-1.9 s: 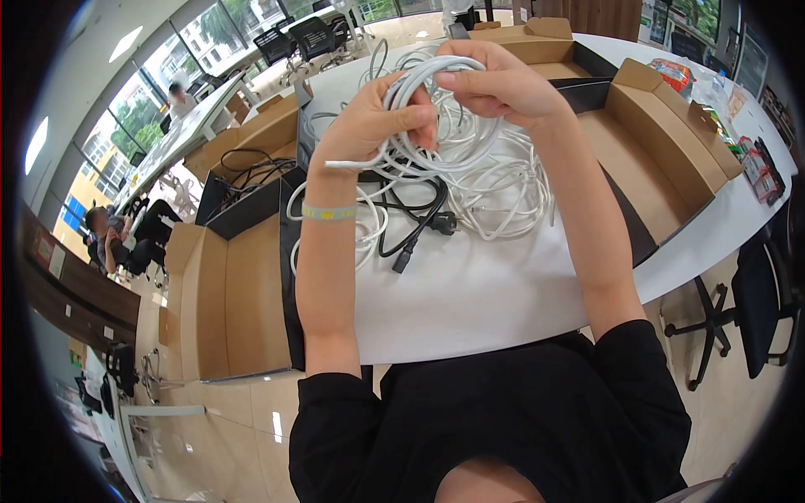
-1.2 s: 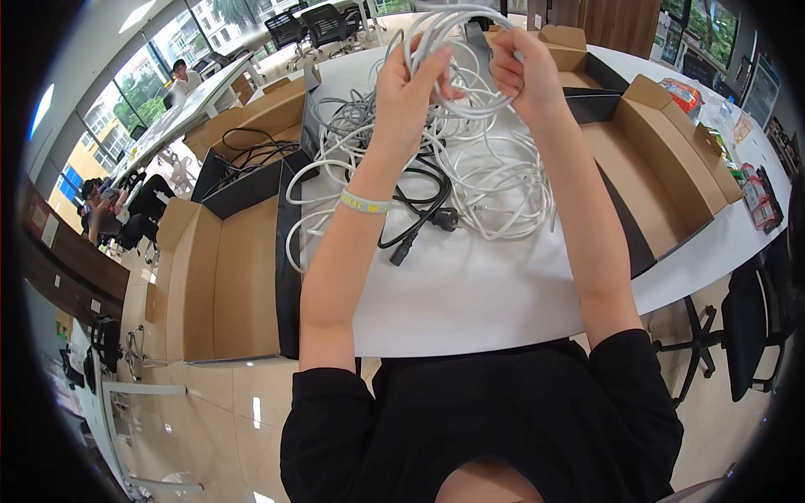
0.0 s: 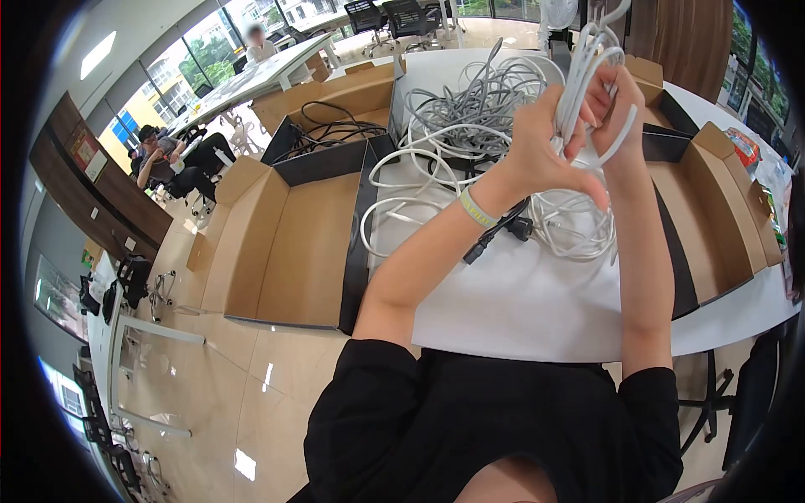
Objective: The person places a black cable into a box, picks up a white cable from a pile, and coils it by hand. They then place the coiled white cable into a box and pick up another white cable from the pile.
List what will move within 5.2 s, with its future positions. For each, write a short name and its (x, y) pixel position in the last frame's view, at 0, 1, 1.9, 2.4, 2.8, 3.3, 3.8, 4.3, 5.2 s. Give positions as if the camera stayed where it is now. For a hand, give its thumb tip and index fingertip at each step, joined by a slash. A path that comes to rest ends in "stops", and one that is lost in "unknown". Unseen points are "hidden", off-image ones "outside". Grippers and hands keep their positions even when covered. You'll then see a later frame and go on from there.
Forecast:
coiled white cable: (585, 86) (573, 69) (521, 69) (539, 87) (546, 56) (541, 79) (546, 88) (570, 92) (542, 191)
left hand: (602, 208)/(582, 112) (501, 36)/(539, 58) (446, 47)/(473, 46) (485, 46)/(527, 100) (493, 29)/(506, 53) (511, 44)/(507, 69) (520, 47)/(514, 72) (584, 81)/(564, 85) (565, 207)/(544, 173)
right hand: (604, 65)/(610, 86) (615, 51)/(621, 76) (563, 65)/(562, 89) (572, 61)/(575, 85) (602, 43)/(565, 69) (583, 51)/(560, 30) (609, 40)/(598, 78) (605, 47)/(612, 62) (627, 218)/(557, 255)

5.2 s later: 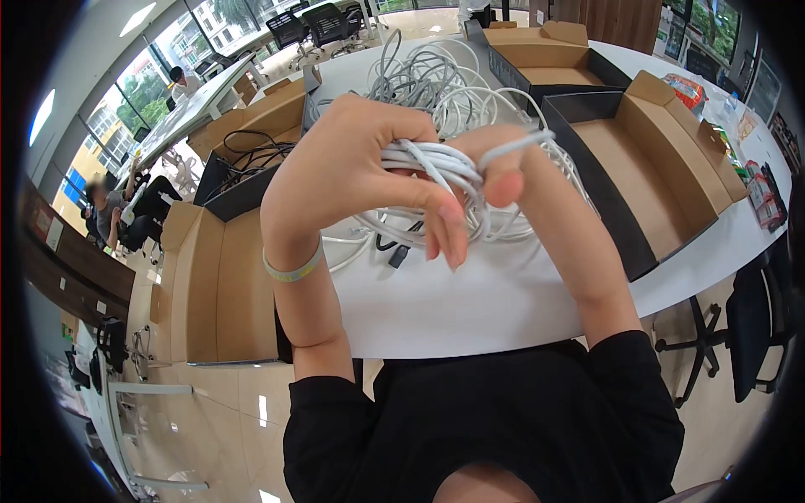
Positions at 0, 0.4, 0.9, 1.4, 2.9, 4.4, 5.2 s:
coiled white cable: (421, 189) (430, 118) (413, 72) (421, 66) (427, 103) (443, 100) (438, 83)
left hand: (451, 201)/(423, 169) (451, 125)/(408, 110) (404, 42)/(397, 66) (393, 35)/(400, 58) (428, 97)/(435, 109) (403, 52)/(413, 91) (447, 64)/(421, 76)
right hand: (525, 199)/(461, 251) (470, 39)/(433, 112) (437, 38)/(459, 10) (460, 47)/outside (433, 76)/(434, 78) (457, 49)/(457, 86) (485, 9)/(453, 20)

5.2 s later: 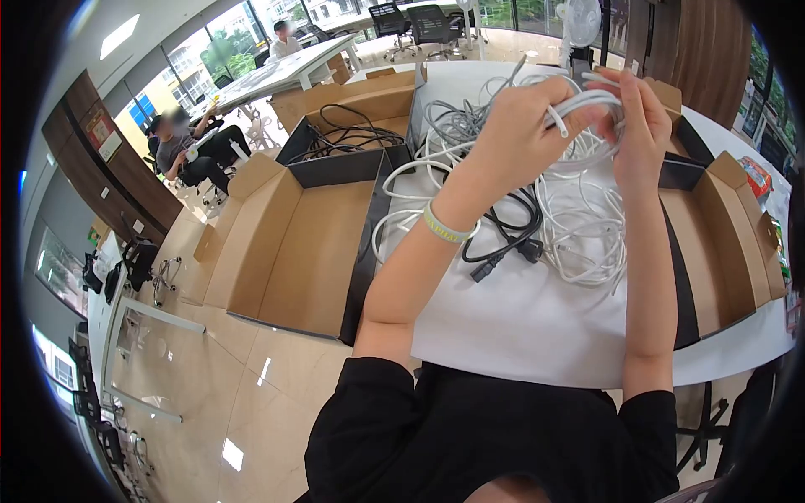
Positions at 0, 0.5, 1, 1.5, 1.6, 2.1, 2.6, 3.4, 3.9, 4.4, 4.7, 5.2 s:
coiled white cable: (581, 128) (598, 155) (613, 186) (611, 190) (611, 186) (592, 146) (342, 122) (312, 204) (317, 209) stops
long loose white cable: (415, 195) (415, 195) (415, 195) (415, 195) (415, 195) (415, 195) (415, 195) (415, 195) (415, 195) (415, 195) (415, 195) (442, 206)
left hand: (600, 117)/(568, 117) (595, 116)/(586, 105) (620, 158)/(605, 165) (609, 153)/(613, 141) (602, 138)/(609, 137) (608, 79)/(598, 92) (326, 84)/(339, 85) (325, 208)/(317, 205) (336, 221)/(315, 207) (423, 41)/(420, 42) (431, 134)/(412, 138) (435, 142)/(420, 152)
right hand: (633, 76)/(602, 73) (578, 140)/(601, 150) (623, 185)/(627, 204) (672, 228)/(624, 237) (682, 216)/(621, 233) (681, 100)/(583, 108) (706, 81)/(679, 74) (750, 108)/(736, 96) (747, 105)/(736, 99) (712, 78)/(696, 80) (656, 75)/(635, 89) (484, 208)/(472, 186)

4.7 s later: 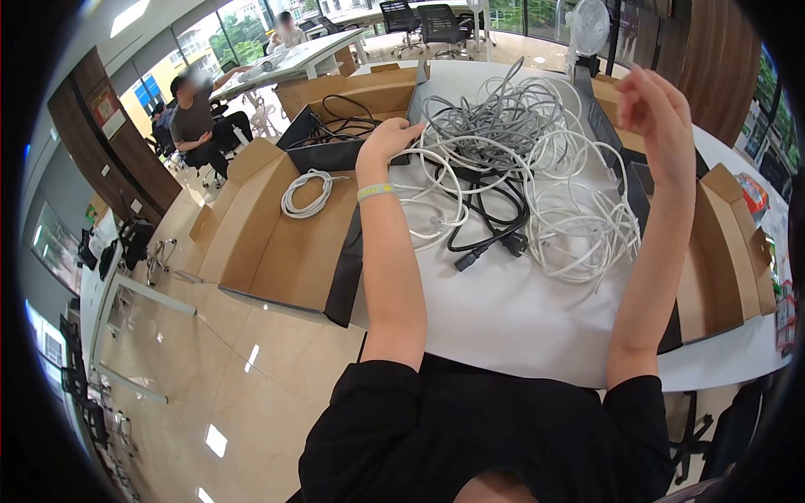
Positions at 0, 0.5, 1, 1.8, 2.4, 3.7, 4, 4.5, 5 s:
long loose white cable: (428, 191) (427, 191) (424, 194) (426, 171) (435, 198) (616, 211) (616, 258) (664, 291) (550, 271)
left hand: (426, 127)/(408, 130) (429, 135)/(414, 145) (434, 152)/(416, 162) (435, 62)/(418, 96) (486, 58)/(465, 95) (513, 127)/(500, 123) (529, 140)/(515, 114) (524, 134)/(518, 136) (547, 101)/(513, 118)
right hand: (640, 74)/(620, 88) (471, 200)/(461, 179) (498, 164)/(494, 143) (511, 144)/(498, 125) (520, 132)/(512, 111) (667, 62)/(625, 59) (702, 77)/(648, 68) (670, 138)/(646, 142) (516, 171)/(532, 172)

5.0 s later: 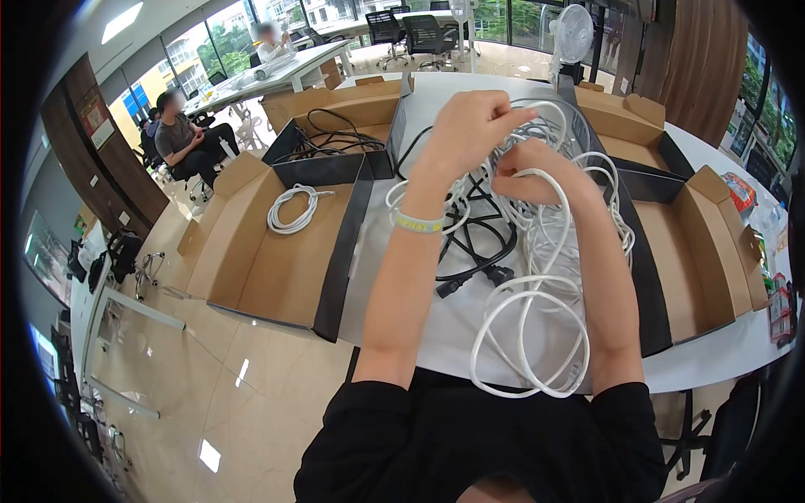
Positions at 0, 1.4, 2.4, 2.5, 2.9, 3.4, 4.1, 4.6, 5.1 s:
long loose white cable: (535, 283) (567, 260) (636, 262) (627, 262) (602, 255) (612, 254) (524, 264) (535, 246) (544, 238)
left hand: (530, 113)/(496, 131) (551, 178)/(520, 99) (477, 125)/(462, 108) (468, 117)/(446, 103) (443, 98)/(406, 107) (447, 128)/(427, 132) (443, 67)/(438, 87) (490, 54)/(512, 76) (494, 91)/(502, 104)
right hand: (499, 184)/(515, 184) (547, 100)/(548, 114) (654, 84)/(638, 87) (642, 86)/(625, 91) (599, 107)/(602, 127) (619, 100)/(624, 121) (453, 184)/(459, 180) (492, 138)/(490, 121) (523, 98)/(512, 118)

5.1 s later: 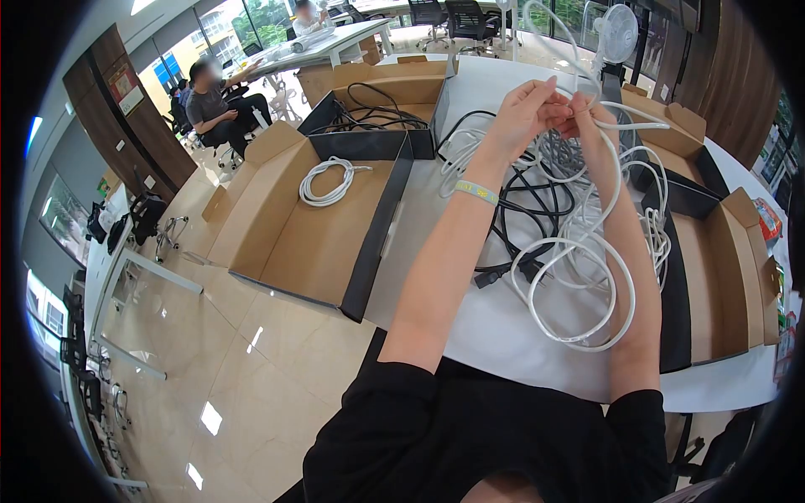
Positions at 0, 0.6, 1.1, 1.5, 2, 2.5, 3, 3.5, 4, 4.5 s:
long loose white cable: (585, 239) (632, 252) (574, 237) (564, 235) (561, 235) (563, 233) (563, 230) (574, 228) (597, 224) (616, 253)
left hand: (550, 81)/(556, 96) (546, 107)/(537, 99) (549, 117)/(536, 120) (521, 69)/(505, 77) (523, 94)/(518, 117) (520, 106)/(519, 115) (527, 85)/(510, 80) (552, 127)/(530, 148) (532, 82)/(531, 104) (523, 51)/(512, 58)
right hand: (579, 93)/(565, 112) (710, 87)/(677, 96) (616, 86)/(601, 111) (560, 110)/(571, 112) (558, 115)/(561, 110) (563, 117)/(562, 107) (567, 107)/(565, 97) (589, 88)/(583, 89) (640, 78)/(629, 78) (632, 103)/(633, 82)

